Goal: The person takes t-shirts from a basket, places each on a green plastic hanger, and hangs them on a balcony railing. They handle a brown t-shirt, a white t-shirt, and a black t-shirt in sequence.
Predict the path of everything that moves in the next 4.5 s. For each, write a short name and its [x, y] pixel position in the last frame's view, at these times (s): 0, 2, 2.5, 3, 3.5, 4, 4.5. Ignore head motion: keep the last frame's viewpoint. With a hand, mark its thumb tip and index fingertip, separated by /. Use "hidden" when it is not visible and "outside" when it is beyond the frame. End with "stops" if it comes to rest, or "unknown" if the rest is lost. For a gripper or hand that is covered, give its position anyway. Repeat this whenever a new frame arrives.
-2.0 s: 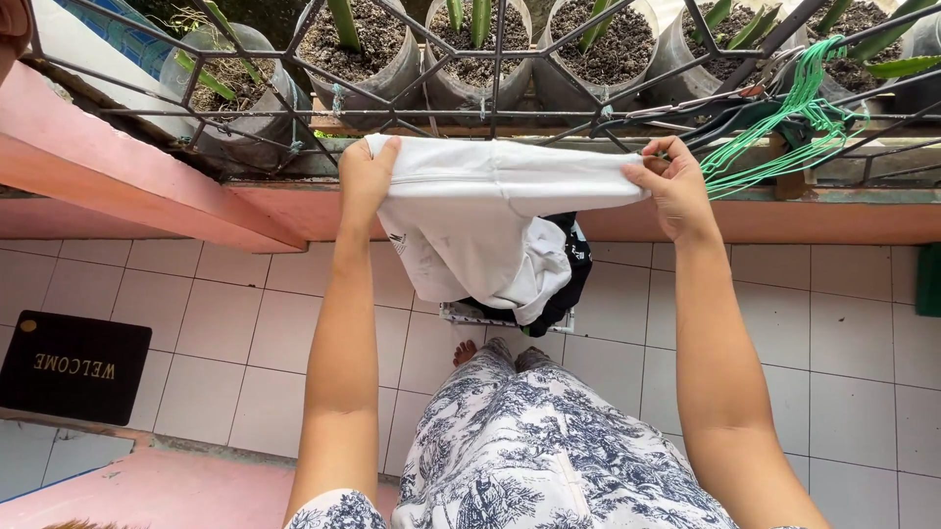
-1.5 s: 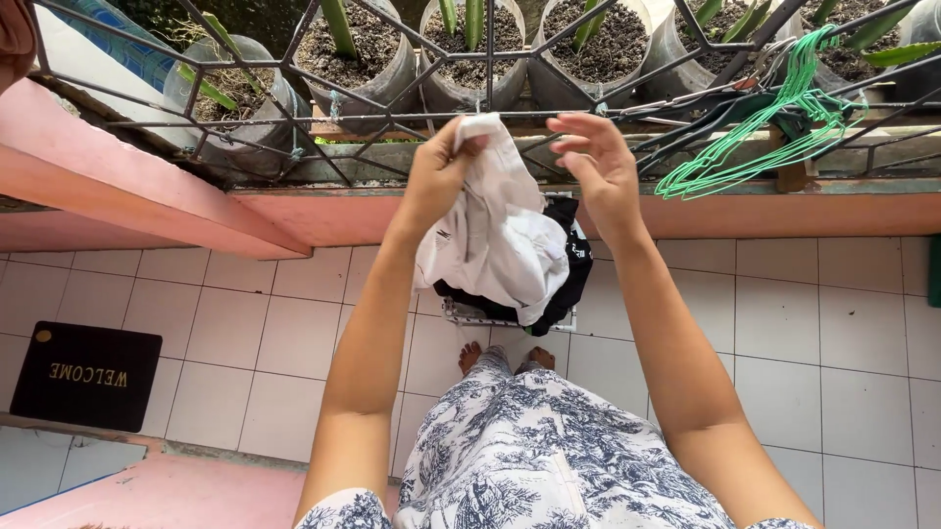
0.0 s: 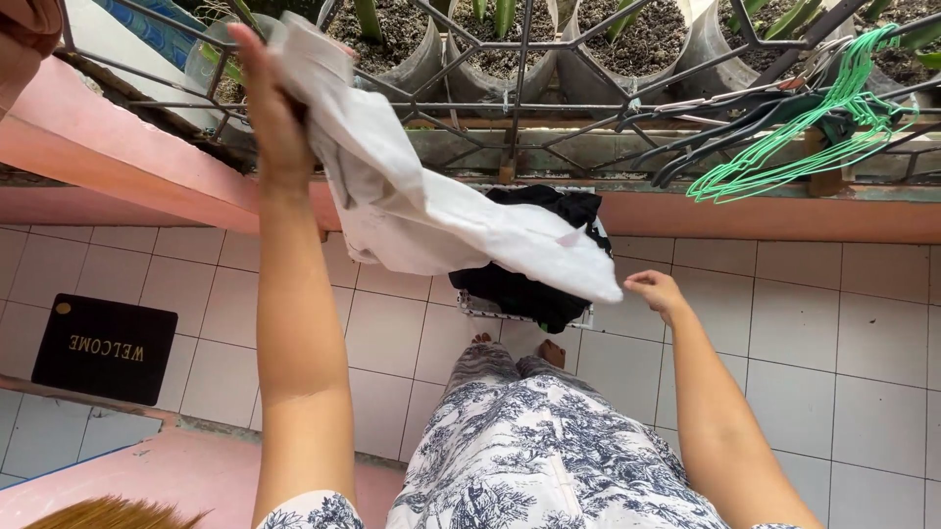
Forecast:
white t-shirt: [419, 206] [562, 121] [516, 159] [550, 142] [534, 270] [530, 269] [534, 256]
left hand: [229, 42]/[333, 57] [384, 15]/[393, 21] [340, 12]/[346, 26] [320, 21]/[325, 48] [428, 196]/[426, 195] [460, 210]/[463, 211] [510, 194]/[517, 189]

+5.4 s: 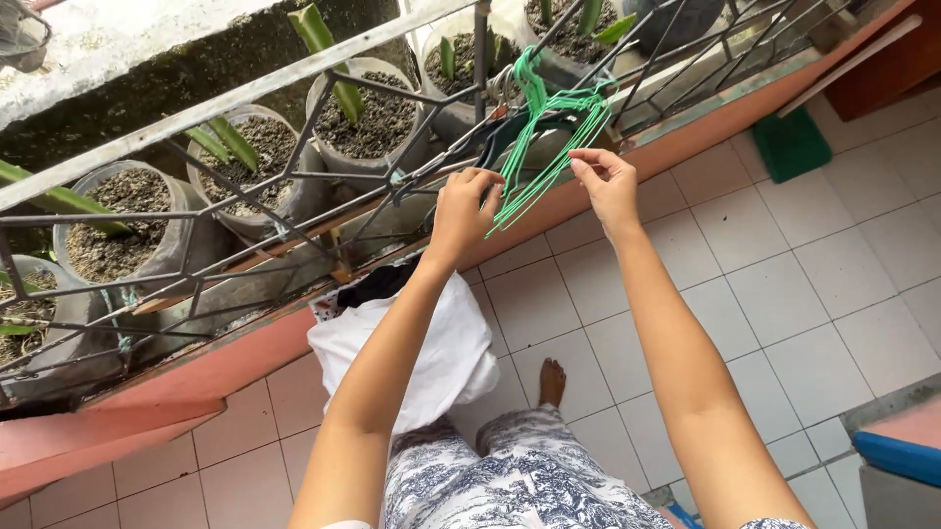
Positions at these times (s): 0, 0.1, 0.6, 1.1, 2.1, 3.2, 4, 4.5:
white t-shirt: [419, 353] [419, 353] [419, 353] [419, 353] [419, 353] [384, 368] [406, 365] [403, 370]
green plastic hanger: hidden hidden hidden [553, 108] [468, 221] [366, 321] [344, 292] [287, 314]
left hand: [499, 190]/[501, 186] [518, 177]/[519, 172] [526, 143]/[520, 133] [530, 128]/[529, 127] [412, 234]/[420, 230] [264, 338]/[267, 335] [329, 322]/[319, 318] [326, 357]/[317, 344]
right hand: [571, 161]/[571, 153] [583, 143]/[582, 134] [574, 105]/[570, 92] [568, 89]/[572, 88] [497, 190]/[498, 186] [360, 298]/[356, 300] [353, 273]/[347, 277] [300, 265]/[295, 271]

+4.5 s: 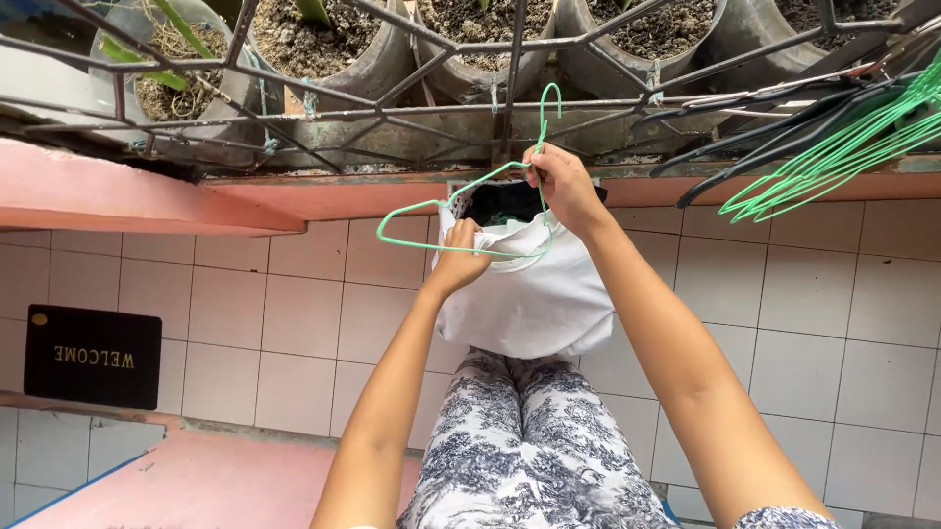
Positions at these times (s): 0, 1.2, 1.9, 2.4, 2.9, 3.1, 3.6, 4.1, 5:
white t-shirt: [526, 294] [524, 285] [524, 283] [536, 289] [542, 287] [545, 287] [548, 282] [547, 287] [514, 257]
green plastic hanger: [493, 206] [548, 221] [584, 228] [576, 240] [625, 244] [623, 233] [613, 228] [583, 237] [510, 216]
left hand: [484, 258]/[479, 239] [457, 243]/[454, 239] [459, 229]/[451, 236] [485, 242]/[486, 247] [495, 268]/[490, 267] [509, 267]/[502, 265] [521, 282]/[503, 272] [537, 252]/[540, 239] [477, 220]/[475, 229]
right hand: [533, 155]/[524, 160] [583, 213]/[574, 216] [601, 225]/[595, 230] [588, 233]/[583, 239] [639, 235]/[632, 242] [642, 223]/[635, 231] [623, 217]/[616, 225] [580, 237]/[581, 237] [660, 227]/[673, 192]

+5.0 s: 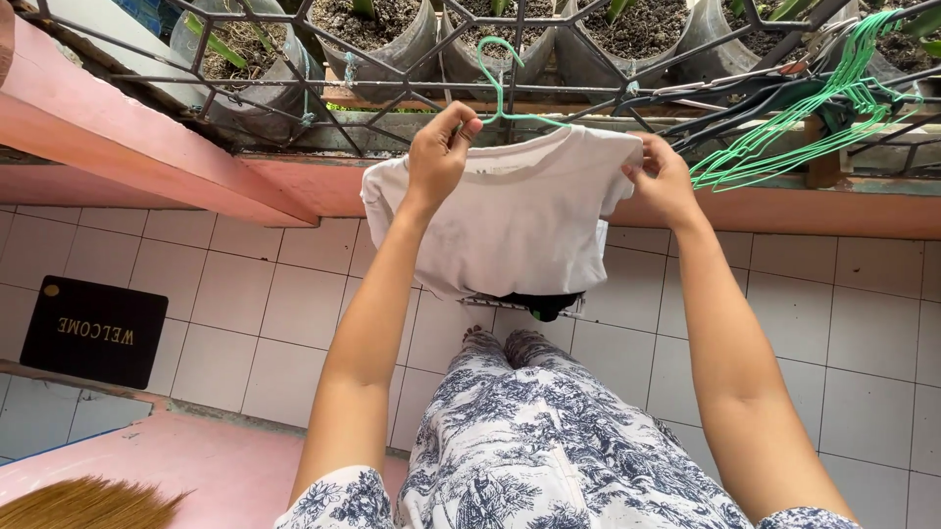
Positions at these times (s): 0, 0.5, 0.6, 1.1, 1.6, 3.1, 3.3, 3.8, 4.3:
white t-shirt: [507, 213] [511, 194] [517, 202] [569, 139] [552, 51] [597, 117] [581, 106] [563, 111] [495, 196]
green plastic hanger: [503, 122] [539, 80] [557, 76] outside outside outside outside outside outside
left hand: [477, 123]/[476, 132] [510, 80]/[503, 94] [533, 73]/[517, 88] [420, 6]/[398, 1] outside outside outside outside outside
right hand: [626, 168]/[635, 135] [612, 94]/[621, 54] [576, 73]/[579, 46] outside outside outside outside outside outside

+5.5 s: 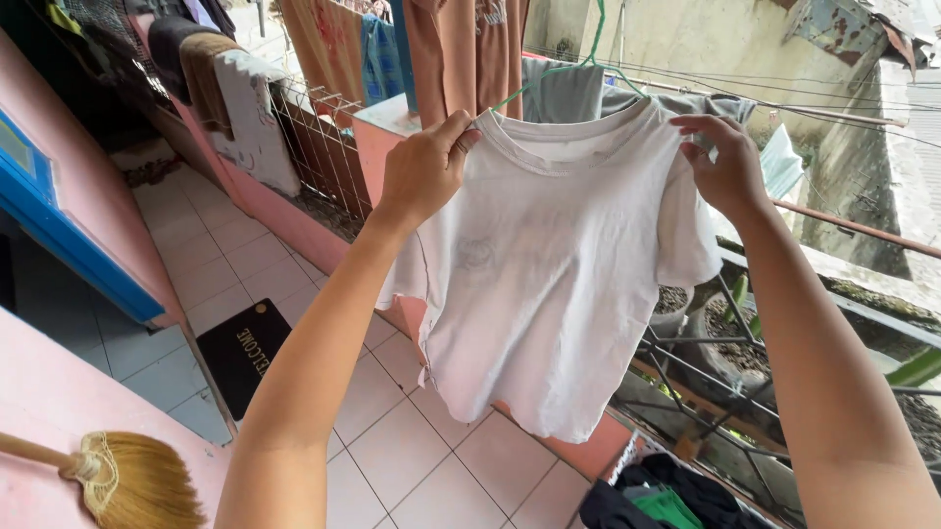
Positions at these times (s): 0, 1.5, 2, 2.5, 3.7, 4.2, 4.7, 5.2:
white t-shirt: [547, 264] outside [492, 4] [495, 8] [491, 182] stops
black printed t-shirt: [654, 497] [654, 497] [654, 497] [654, 497] [654, 497] [654, 497] [654, 497] outside
right hand: [682, 144]/[679, 109] outside unknown

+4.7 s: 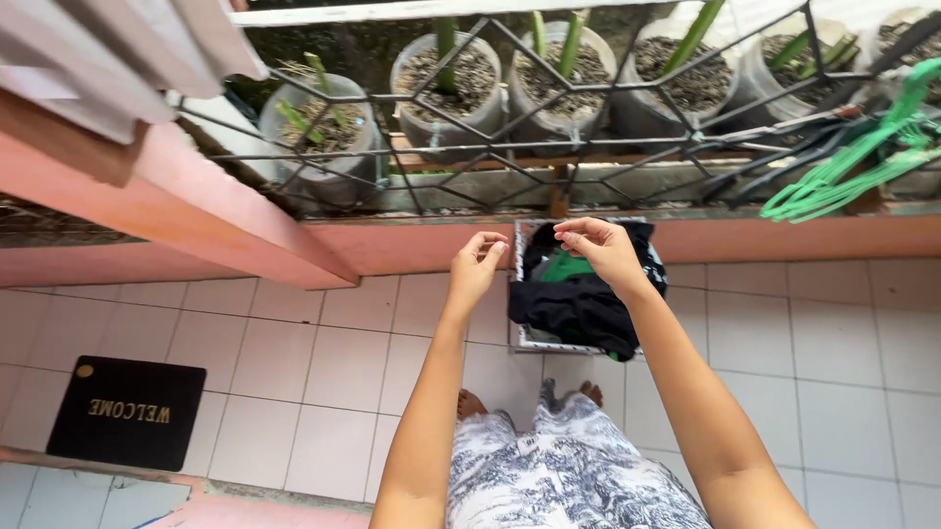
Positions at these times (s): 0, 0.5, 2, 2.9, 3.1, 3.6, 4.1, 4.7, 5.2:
black printed t-shirt: [581, 301] [606, 292] [720, 162] [658, 272] [652, 281] [673, 269] [686, 272] [669, 252] [647, 269]
left hand: [500, 245]/[505, 240] [607, 285]/[595, 283] [598, 75]/[616, 74] [630, 227]/[631, 220] [672, 245]/[674, 234] [567, 256]/[571, 248] [579, 272]/[578, 261] [507, 238]/[511, 240] [590, 189]/[599, 193]
right hand: [563, 234]/[559, 226] [677, 265]/[670, 252] [874, 104]/[898, 88] [695, 247]/[714, 205] [650, 249]/[650, 233] [735, 209]/[730, 208] [788, 196]/[777, 197] [794, 195]/[786, 195] [690, 229]/[698, 197]

